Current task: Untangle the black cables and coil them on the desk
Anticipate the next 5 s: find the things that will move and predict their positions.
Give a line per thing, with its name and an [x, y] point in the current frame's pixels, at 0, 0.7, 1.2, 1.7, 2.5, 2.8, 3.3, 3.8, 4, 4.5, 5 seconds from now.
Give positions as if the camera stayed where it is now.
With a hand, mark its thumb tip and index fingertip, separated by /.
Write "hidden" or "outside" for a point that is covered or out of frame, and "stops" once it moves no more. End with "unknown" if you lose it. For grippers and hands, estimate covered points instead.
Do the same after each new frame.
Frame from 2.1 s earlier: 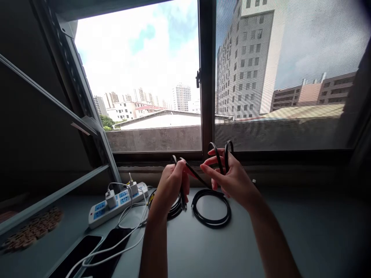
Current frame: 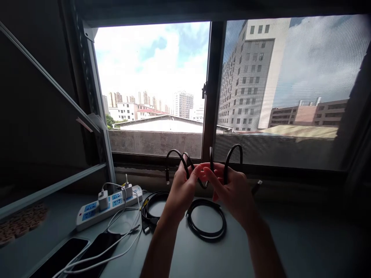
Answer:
black HDMI cable: [209, 166] [193, 174] [189, 179] [188, 182] [177, 175] [183, 179] [211, 176] [208, 189] [206, 183] [198, 165] [199, 166]
left hand: [202, 165]/[196, 155] [207, 166]/[205, 172] [182, 152]/[184, 162] [201, 164]/[200, 179] [191, 158]/[192, 171] [216, 186]/[212, 176] [209, 185]/[213, 186] [195, 180]/[204, 182] [197, 170]/[194, 162] [184, 156]/[172, 180] [184, 159]/[171, 183]
right hand: [205, 171]/[201, 168] [199, 184]/[202, 193] [222, 162]/[219, 163] [200, 174]/[198, 166] [199, 180]/[194, 166] [205, 182]/[209, 150] [217, 161]/[213, 153] [207, 176]/[221, 196] [216, 171]/[223, 189] [208, 166]/[204, 169] [206, 174]/[203, 169]

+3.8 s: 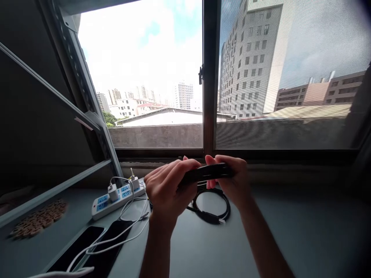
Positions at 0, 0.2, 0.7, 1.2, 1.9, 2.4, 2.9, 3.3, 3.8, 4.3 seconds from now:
black HDMI cable: [206, 176] [203, 170] [195, 153] [197, 154] [193, 154] [190, 152] [186, 153] [188, 154] [192, 163] [201, 166]
left hand: [192, 168]/[201, 169] [194, 158]/[190, 150] [181, 146]/[171, 169] [181, 148]/[170, 172] [175, 150]/[165, 172] [173, 148]/[163, 174] [164, 152]/[166, 167] [175, 149]/[162, 172] [179, 151]/[167, 169] [187, 153]/[179, 169]
right hand: [205, 163]/[220, 181] [214, 158]/[222, 175] [207, 154]/[203, 157] [205, 162]/[203, 157] [200, 162]/[198, 165] [200, 158]/[196, 166] [200, 160]/[196, 169] [198, 159]/[194, 166] [193, 180]/[189, 184] [212, 155]/[212, 140]

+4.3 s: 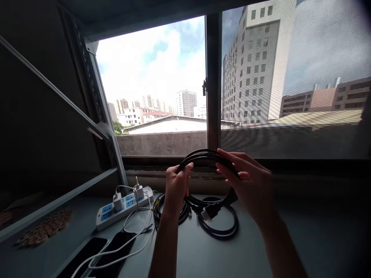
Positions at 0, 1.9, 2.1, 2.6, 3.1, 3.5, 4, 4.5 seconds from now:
black HDMI cable: [208, 178] [220, 213] [219, 213] [219, 214] [219, 214] [218, 215] stops
left hand: [193, 163]/[185, 179] [209, 202]/[203, 197] [208, 201]/[203, 199] [206, 201]/[203, 201] [206, 197]/[202, 199] [206, 197]/[202, 198] [200, 188]/[194, 188] [190, 196]/[186, 193]
right hand: [218, 166]/[217, 151] [222, 195]/[224, 195] [222, 196]/[223, 196] [220, 193]/[222, 198] [220, 194]/[221, 195] [217, 194]/[219, 195] [219, 177]/[218, 180] [223, 173]/[221, 175]

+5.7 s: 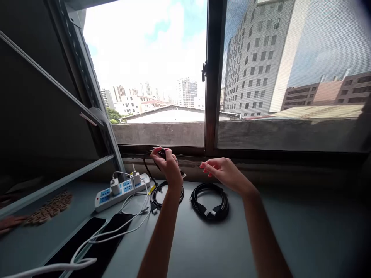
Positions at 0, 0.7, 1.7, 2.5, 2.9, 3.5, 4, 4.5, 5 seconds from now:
black HDMI cable: hidden [218, 168] [183, 172] [206, 217] [203, 236] [207, 201] [206, 223] [156, 174] [151, 161]
right hand: [202, 164]/[202, 173] [217, 148]/[210, 146] [237, 154]/[226, 150] [206, 192]/[209, 156] [202, 201]/[204, 152] [213, 179]/[222, 147] [206, 188]/[216, 155] [185, 181]/[194, 147] [190, 174]/[198, 159]

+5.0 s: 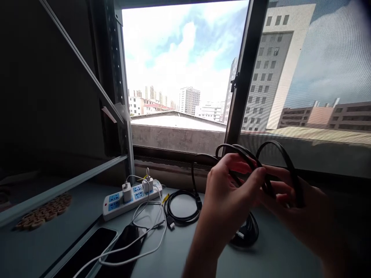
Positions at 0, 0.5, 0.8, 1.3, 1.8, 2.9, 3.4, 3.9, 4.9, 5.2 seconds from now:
black HDMI cable: [249, 170] [256, 158] [265, 156] [240, 170] [248, 172] [261, 168] [263, 166] [251, 175] [234, 182] [229, 182]
left hand: [266, 170]/[261, 167] [226, 162]/[231, 153] [216, 152]/[218, 155] [221, 150]/[224, 177] [228, 157]/[219, 181] [255, 158]/[241, 163] [244, 153]/[233, 158] [251, 162]/[242, 170] [221, 152]/[210, 174] [213, 149]/[207, 170]
right hand: [251, 188]/[255, 171] [290, 168]/[291, 174] unknown

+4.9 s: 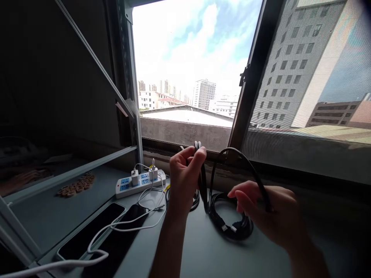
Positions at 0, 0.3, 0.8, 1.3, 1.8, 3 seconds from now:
black HDMI cable: [216, 176] [211, 176] [216, 169] [210, 167] [244, 184] [216, 166]
left hand: [206, 148]/[194, 167] [198, 145]/[191, 164] [191, 144]/[186, 162] [221, 157]/[199, 171] [251, 186]/[229, 196] [178, 146]/[181, 163]
right hand: [234, 194]/[233, 201] [232, 191]/[230, 194] [272, 163]/[260, 163] [240, 165]/[227, 166] [248, 174]/[246, 172] [233, 154]/[236, 162]

